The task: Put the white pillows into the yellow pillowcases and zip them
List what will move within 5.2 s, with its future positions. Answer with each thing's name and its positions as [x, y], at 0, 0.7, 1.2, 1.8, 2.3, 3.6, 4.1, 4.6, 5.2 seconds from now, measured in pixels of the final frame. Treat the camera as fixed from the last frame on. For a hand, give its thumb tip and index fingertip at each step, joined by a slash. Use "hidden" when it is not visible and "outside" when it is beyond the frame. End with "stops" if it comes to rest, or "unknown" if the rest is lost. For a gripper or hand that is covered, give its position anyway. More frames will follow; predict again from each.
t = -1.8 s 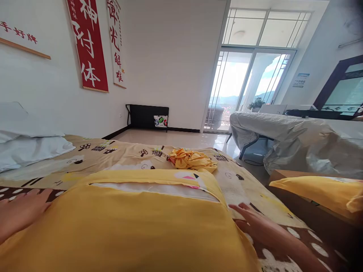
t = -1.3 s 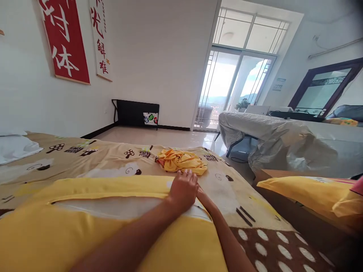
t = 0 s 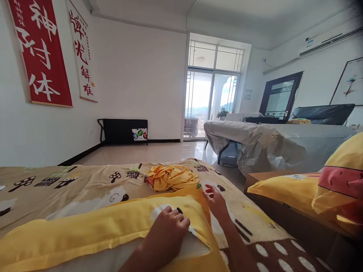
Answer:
yellow pillowcase with cartoon print: [113, 240] [108, 234] [104, 241] [103, 244] [100, 246] [106, 248] stops
white pillow: [105, 259] [108, 257] [98, 258] [96, 259] [93, 261] [97, 252] [95, 259] [95, 259] [93, 262]
left hand: [179, 226]/[182, 230] [190, 245]/[192, 233] [197, 246]/[200, 233] [191, 231]/[194, 209] [193, 236]/[198, 225] [185, 215]/[189, 204] [184, 228]/[195, 222] [184, 213]/[190, 201] [190, 227]/[202, 219]
right hand: [203, 191]/[201, 188] [197, 213]/[190, 210] [187, 209]/[185, 203] [201, 209]/[191, 203] [194, 207]/[188, 200] [192, 207]/[187, 201] [195, 204]/[189, 194] [193, 204]/[190, 197] [194, 205]/[188, 194]

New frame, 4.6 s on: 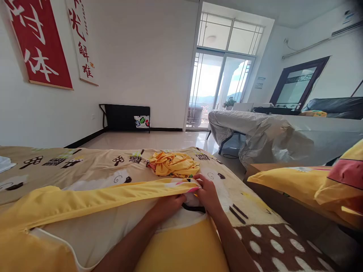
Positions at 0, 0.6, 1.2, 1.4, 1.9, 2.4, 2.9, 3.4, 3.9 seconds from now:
left hand: [185, 196]/[191, 186] [191, 208]/[203, 202] [189, 205]/[197, 198] [190, 203]/[199, 193] [189, 203]/[197, 202] [190, 197]/[193, 185] [185, 194]/[184, 182] [189, 194]/[191, 186] [190, 195]/[192, 187]

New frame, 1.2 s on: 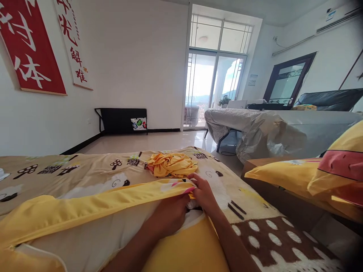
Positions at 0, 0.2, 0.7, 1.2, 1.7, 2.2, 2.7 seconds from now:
left hand: [187, 206]/[195, 199] [187, 205]/[197, 193] [187, 204]/[195, 203] [188, 198]/[191, 185] [183, 195]/[182, 184] [187, 195]/[189, 187] [188, 196]/[190, 188]

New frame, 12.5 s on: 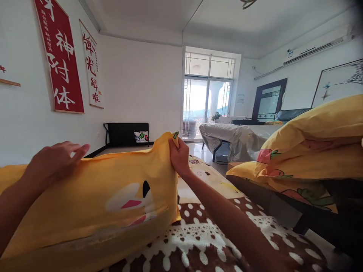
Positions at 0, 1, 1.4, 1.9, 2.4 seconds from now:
yellow pillowcase with cartoon print: [96, 208] [98, 198] [102, 193] [110, 188] [116, 185]
left hand: [89, 149]/[85, 153] [126, 132]/[125, 133] [132, 131]/[129, 135] [136, 132]/[132, 138] [143, 138]/[138, 144]
right hand: [170, 140]/[172, 149] [161, 199]/[161, 202] [173, 196]/[176, 199] [172, 192]/[172, 197] [179, 181]/[176, 181]

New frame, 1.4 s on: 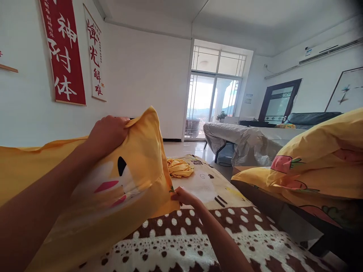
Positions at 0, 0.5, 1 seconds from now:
yellow pillowcase with cartoon print: [91, 196] [102, 190] [108, 189]
left hand: [130, 126]/[126, 131] [135, 128]/[130, 134] [142, 135]/[136, 141]
right hand: [172, 201]/[176, 204] [172, 195]/[171, 200] [181, 184]/[176, 184]

